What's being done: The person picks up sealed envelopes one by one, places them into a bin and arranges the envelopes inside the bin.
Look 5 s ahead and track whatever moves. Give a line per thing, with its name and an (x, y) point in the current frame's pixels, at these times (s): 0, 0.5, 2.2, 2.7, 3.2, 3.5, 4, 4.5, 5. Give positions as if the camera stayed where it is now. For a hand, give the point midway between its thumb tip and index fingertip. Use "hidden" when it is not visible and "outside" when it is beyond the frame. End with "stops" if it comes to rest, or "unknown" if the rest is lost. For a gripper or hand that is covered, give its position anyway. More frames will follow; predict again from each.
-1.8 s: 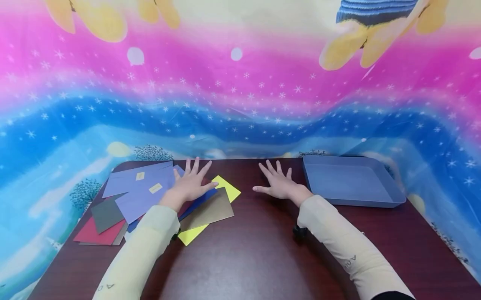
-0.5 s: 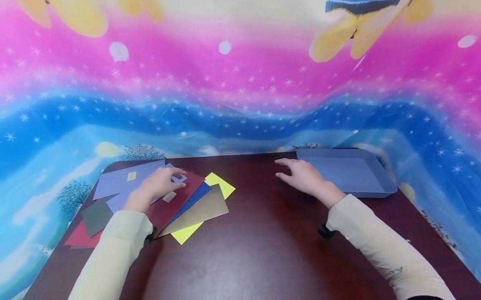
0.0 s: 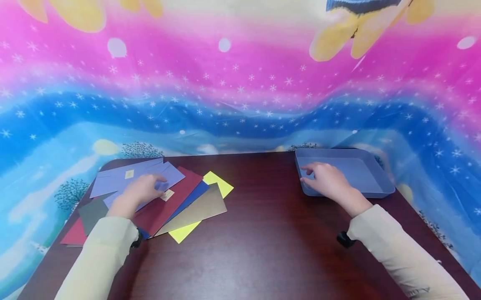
gray-blue plastic bin: (345, 172) (343, 171) (327, 178) (319, 179) (312, 182) (308, 183) (303, 186) (298, 188) (289, 190)
lavender envelope with gold sticker: (146, 187) (146, 187) hidden hidden hidden (155, 191) (158, 189) (166, 185) (168, 181)
right hand: (304, 175) (309, 191) (294, 202) (287, 206) (280, 210) (276, 213) (272, 216) (265, 218) (256, 222)

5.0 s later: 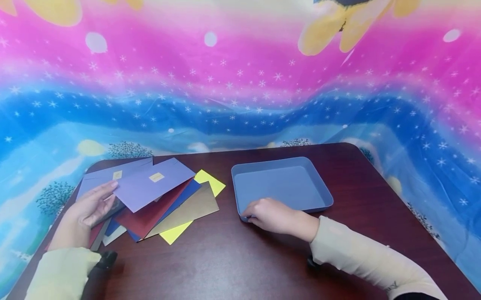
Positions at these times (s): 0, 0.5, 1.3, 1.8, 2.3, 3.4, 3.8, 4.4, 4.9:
lavender envelope with gold sticker: (155, 182) (159, 175) (178, 174) (201, 179) (230, 180) (268, 187) (271, 188) (272, 192) (272, 192)
left hand: (117, 185) (117, 179) (135, 172) (159, 173) (191, 172) (239, 170) (238, 171) (239, 172) (229, 167)
right hand: (248, 220) (240, 223) (278, 179) (309, 168) (312, 175) stops

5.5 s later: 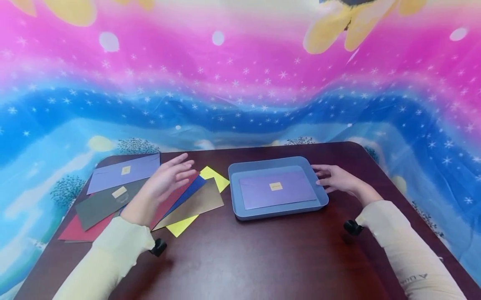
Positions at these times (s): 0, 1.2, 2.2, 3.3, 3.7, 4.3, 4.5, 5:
dark red envelope with gold sticker: (162, 210) (163, 193) (168, 192) (168, 183) (165, 178) (174, 174) (181, 170) (201, 170)
left hand: (191, 161) (144, 206) (144, 206) (134, 185) (125, 178) (131, 170) (140, 167) (162, 167)

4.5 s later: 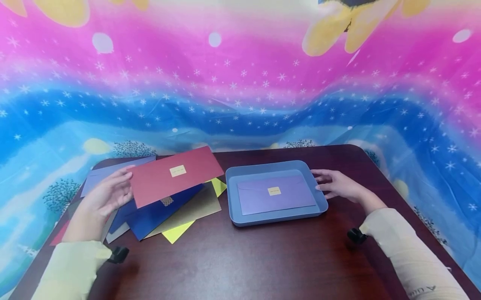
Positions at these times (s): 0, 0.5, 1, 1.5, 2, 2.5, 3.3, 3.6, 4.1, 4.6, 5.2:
dark red envelope with gold sticker: (175, 175) (196, 175) (219, 180) (238, 180) (256, 183) (269, 188) (273, 191) stops
left hand: (134, 171) (158, 171) (181, 172) (202, 170) (221, 169) (238, 171) (238, 173) (235, 171) (219, 163) (198, 165) (183, 178)

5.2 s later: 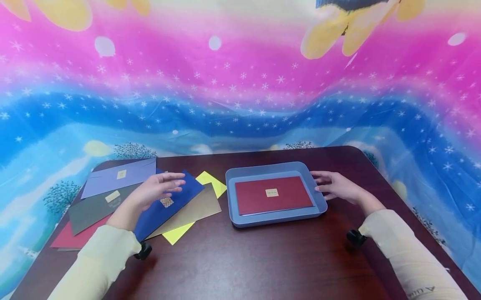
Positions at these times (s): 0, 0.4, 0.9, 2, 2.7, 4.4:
dark blue envelope with patterned sticker: (164, 205) (164, 205) (164, 205) (174, 202) stops
left hand: (183, 180) (178, 193) (169, 198) (177, 195) (159, 206) (153, 211)

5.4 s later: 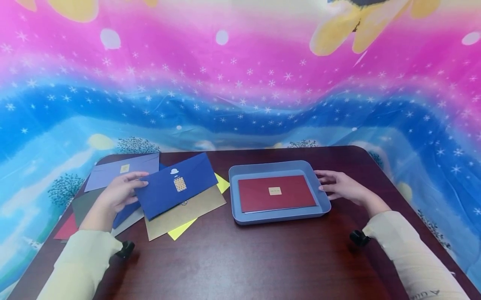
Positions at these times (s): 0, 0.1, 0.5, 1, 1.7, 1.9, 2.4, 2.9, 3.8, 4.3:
dark blue envelope with patterned sticker: (177, 186) (177, 185) (177, 181) (184, 170) (211, 173) (220, 176) (244, 177) (257, 180) (272, 190) (270, 189)

